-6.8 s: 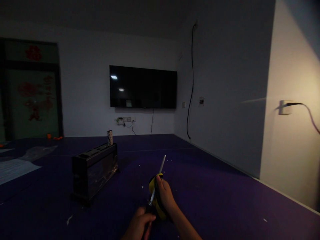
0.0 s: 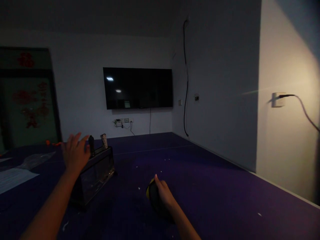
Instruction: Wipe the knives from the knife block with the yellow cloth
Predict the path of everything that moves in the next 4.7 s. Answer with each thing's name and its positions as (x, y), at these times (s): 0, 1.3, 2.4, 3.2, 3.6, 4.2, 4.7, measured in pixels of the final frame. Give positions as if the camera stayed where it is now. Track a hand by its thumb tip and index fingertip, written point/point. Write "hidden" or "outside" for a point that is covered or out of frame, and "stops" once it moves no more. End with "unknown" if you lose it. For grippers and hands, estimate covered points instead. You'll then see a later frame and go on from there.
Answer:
black knife block: (94, 175) (94, 172) (157, 149) (174, 160) (171, 160) (150, 161) (150, 161)
slim black-handled knife: (91, 145) (98, 142) (160, 121) (178, 135) (177, 135) (172, 136) (172, 136)
steel cleaver with patterned handle: (105, 142) (109, 141) (171, 127) (183, 139) (181, 140) (177, 141) (177, 141)
left hand: (86, 145)/(87, 138) (88, 156)/(72, 157) (117, 145)/(116, 141) (110, 149)/(114, 150) (102, 146)/(114, 145) (94, 146)/(107, 144) (88, 146)/(102, 145)

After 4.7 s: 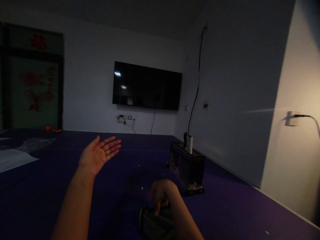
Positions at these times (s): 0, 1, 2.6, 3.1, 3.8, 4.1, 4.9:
yellow and grey cloth: (159, 223) (181, 198) (217, 214) stops
right hand: (158, 218)/(153, 208) (181, 183)/(176, 179) unknown

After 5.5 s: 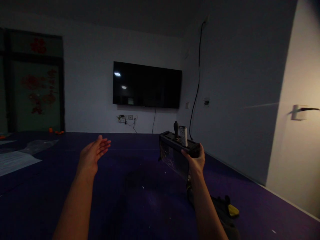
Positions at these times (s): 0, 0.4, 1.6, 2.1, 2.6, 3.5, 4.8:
black knife block: (178, 156) (148, 158) (102, 167) (101, 166) stops
yellow and grey cloth: (222, 214) (222, 214) (222, 214) (220, 214) (170, 189) hidden hidden
slim black-handled knife: (176, 130) (152, 127) (106, 135) stops
steel cleaver with patterned handle: (183, 137) (167, 134) (116, 135) stops
left hand: (103, 137)/(107, 140) (123, 144)/(119, 133) (98, 151)/(80, 152) unknown
right hand: (183, 150)/(199, 144) (165, 152)/(172, 138) unknown

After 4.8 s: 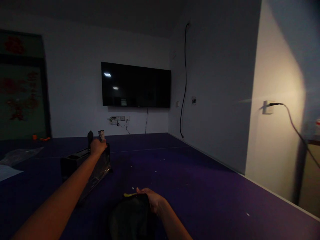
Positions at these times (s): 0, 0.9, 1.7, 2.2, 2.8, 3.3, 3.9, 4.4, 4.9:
yellow and grey cloth: hidden (132, 213) (142, 193) (141, 189) (151, 184) (145, 184) (143, 188) (142, 190) (145, 183)
steel cleaver with patterned handle: (102, 139) (102, 119) (130, 179) (133, 179) (120, 182) (125, 183) (127, 183) (124, 181) (129, 183)
left hand: (106, 140)/(103, 142) (104, 103)/(103, 104) (138, 226)/(142, 216) (136, 207)/(132, 203) (131, 198)/(129, 198) (134, 205)/(131, 203) (135, 208)/(133, 205) (136, 204)/(132, 202) (138, 211)/(134, 209)

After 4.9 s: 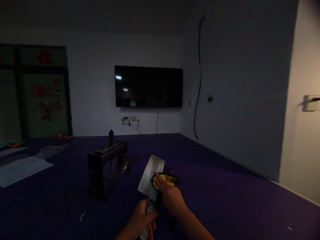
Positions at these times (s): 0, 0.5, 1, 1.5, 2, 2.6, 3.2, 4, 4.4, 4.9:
right hand: (166, 194)/(152, 180) (164, 199)/(149, 183) (162, 201)/(146, 186) (169, 191)/(156, 176) (167, 196)/(153, 179) (161, 203)/(145, 192) (170, 187)/(159, 173) (160, 200)/(146, 191) (170, 188)/(157, 176) (172, 187)/(160, 173)

